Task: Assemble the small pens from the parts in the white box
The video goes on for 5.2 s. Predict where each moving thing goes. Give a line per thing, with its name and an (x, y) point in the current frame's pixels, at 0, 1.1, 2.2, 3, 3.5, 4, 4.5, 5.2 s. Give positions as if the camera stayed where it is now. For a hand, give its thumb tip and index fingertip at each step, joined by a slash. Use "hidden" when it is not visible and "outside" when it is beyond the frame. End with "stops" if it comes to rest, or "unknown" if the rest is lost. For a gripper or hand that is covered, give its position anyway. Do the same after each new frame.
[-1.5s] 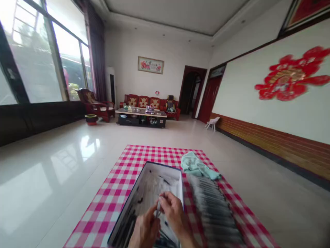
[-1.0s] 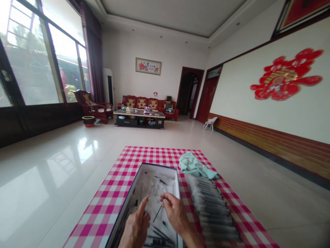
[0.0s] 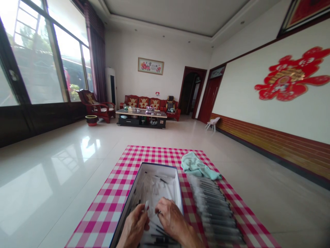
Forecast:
translucent pen barrel: (145, 209) (147, 209) (152, 212) (153, 213) (151, 216) (152, 220) (150, 214) (123, 204)
left hand: (149, 210)/(149, 211) (151, 210)/(151, 206) (152, 216)/(155, 215) (153, 218)/(157, 221) (154, 215)/(151, 230) (154, 218)/(150, 233) (153, 217)/(157, 211) (128, 200)/(129, 201)
right hand: (161, 212)/(155, 214) (174, 218)/(165, 221) (159, 209)/(156, 207) (158, 210)/(155, 207) (158, 210)/(154, 212) (157, 207)/(159, 221) (162, 204)/(160, 210) (141, 204)/(139, 206)

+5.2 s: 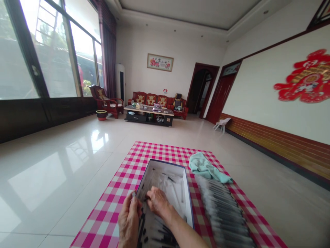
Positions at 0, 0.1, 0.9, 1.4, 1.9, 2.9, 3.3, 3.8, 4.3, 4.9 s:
translucent pen barrel: (133, 198) (133, 198) (133, 197) (151, 202) (157, 206) (157, 208) stops
left hand: (139, 195)/(138, 196) (140, 195)/(138, 196) (136, 195)/(138, 198) (154, 204)/(156, 198) (155, 208)/(159, 202) (155, 209)/(159, 205) (158, 210)/(161, 209) (157, 210)/(160, 207) (154, 209)/(157, 205) (158, 210)/(163, 212)
right hand: (148, 200)/(147, 201) (148, 200)/(146, 202) (143, 215)/(142, 217) (164, 194)/(162, 193) (163, 204)/(162, 202) (164, 207)/(161, 207) (164, 205)/(164, 213) (169, 200)/(168, 205) (164, 213)/(160, 217) (162, 208)/(160, 210)

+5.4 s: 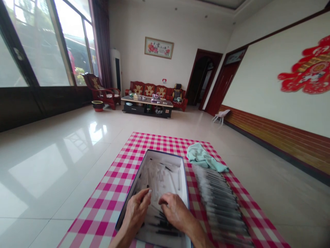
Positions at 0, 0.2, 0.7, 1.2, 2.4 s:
translucent pen barrel: (148, 194) (141, 189) (138, 187) (139, 190) (161, 200)
left hand: (151, 191)/(152, 191) (144, 187)/(144, 186) (140, 188)/(140, 185) (141, 191)/(141, 187) (160, 200)/(162, 200)
right hand: (165, 205)/(158, 206) (171, 208)/(165, 210) (162, 223)/(156, 223) (148, 213)/(144, 215) (165, 199)/(162, 198)

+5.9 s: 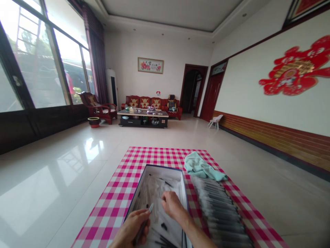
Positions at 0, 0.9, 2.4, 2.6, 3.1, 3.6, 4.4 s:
translucent pen barrel: (148, 212) (156, 214) (160, 218) (161, 219) (162, 217) (167, 211) (165, 213)
left hand: (154, 210)/(151, 217) (158, 218)/(160, 217) (159, 222)/(161, 230) (157, 225)/(162, 223) (160, 223)/(164, 224) (165, 214)/(166, 228) (168, 218)/(168, 230)

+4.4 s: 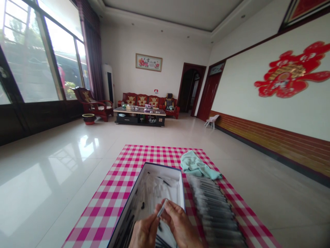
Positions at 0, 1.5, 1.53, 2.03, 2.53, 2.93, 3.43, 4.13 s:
translucent pen barrel: (161, 211) (153, 218) (153, 217) (156, 202) (165, 202) (168, 204) (173, 203) (180, 203)
left hand: (164, 217)/(163, 228) (150, 207)/(155, 217) (150, 207)/(156, 217) (147, 204)/(147, 208) (150, 205)/(148, 213) (149, 205)/(151, 207) (154, 205)/(151, 216) (154, 218)/(157, 224)
right hand: (166, 202)/(163, 202) (154, 209)/(153, 207) (155, 208)/(154, 206) (168, 194)/(168, 193) (160, 205)/(159, 202) (163, 202)/(161, 205) (167, 203)/(165, 202) (176, 200)/(174, 200)

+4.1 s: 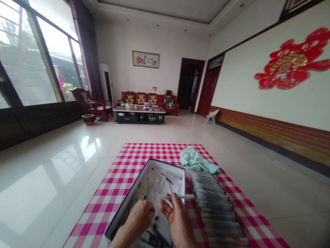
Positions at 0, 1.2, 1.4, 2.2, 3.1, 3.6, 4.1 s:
small black pen tip: hidden (156, 219) (153, 208) (155, 205) stops
left hand: (153, 212)/(156, 218) (152, 221)/(155, 225) (150, 211)/(150, 214) (155, 206)/(155, 207) (158, 208)/(158, 204) (157, 207)/(158, 209) (156, 205)/(156, 219)
right hand: (174, 194)/(172, 194) (175, 194)/(173, 195) (175, 195)/(172, 195) (173, 196)/(170, 195) (169, 196)/(164, 199) stops

